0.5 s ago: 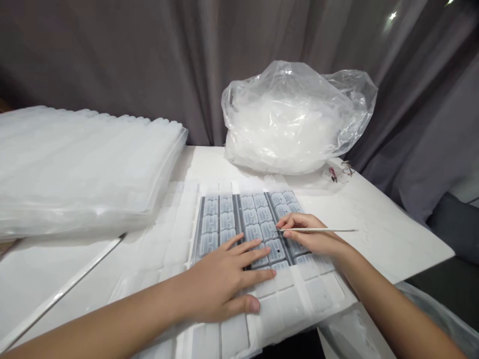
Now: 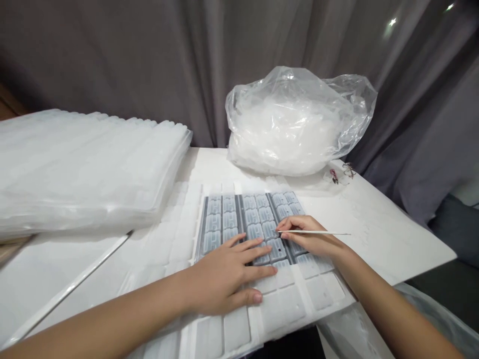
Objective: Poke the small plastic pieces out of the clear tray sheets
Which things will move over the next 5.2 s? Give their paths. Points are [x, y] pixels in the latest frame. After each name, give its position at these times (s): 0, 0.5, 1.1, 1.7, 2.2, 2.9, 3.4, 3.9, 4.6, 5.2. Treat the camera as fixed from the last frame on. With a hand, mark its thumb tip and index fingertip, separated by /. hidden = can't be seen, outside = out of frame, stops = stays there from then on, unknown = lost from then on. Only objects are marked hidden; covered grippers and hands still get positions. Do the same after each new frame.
thin white poking stick: [313, 232] [307, 220] [300, 207] [301, 228] [292, 186] [293, 194] [296, 196] [283, 180] [289, 187] [285, 181]
left hand: [264, 304]/[279, 272] [259, 313]/[279, 278] [242, 275]/[260, 244] [241, 273]/[258, 244] [239, 271]/[259, 243] [234, 267]/[259, 240] stops

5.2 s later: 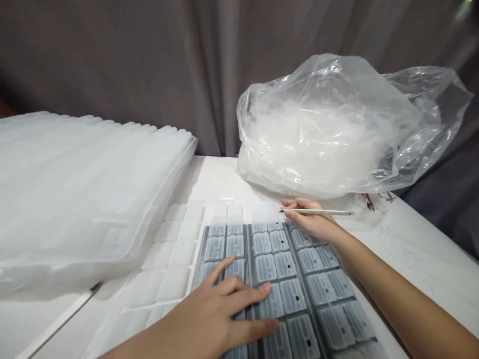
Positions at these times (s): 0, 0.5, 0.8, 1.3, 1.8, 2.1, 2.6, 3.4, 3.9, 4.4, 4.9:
thin white poking stick: [316, 211] [308, 203] [304, 216] [306, 208] [293, 205] [297, 211] [303, 221] [309, 225] [317, 242] [315, 243] [326, 238]
right hand: [285, 210]/[288, 215] [280, 207]/[282, 211] [278, 211]/[277, 215] [276, 206]/[277, 209] [266, 210]/[269, 215] [272, 203]/[269, 206] [271, 226]/[276, 230] [278, 212]/[280, 218] [277, 247]/[286, 252] [277, 248]/[285, 254] [291, 227]/[288, 227]

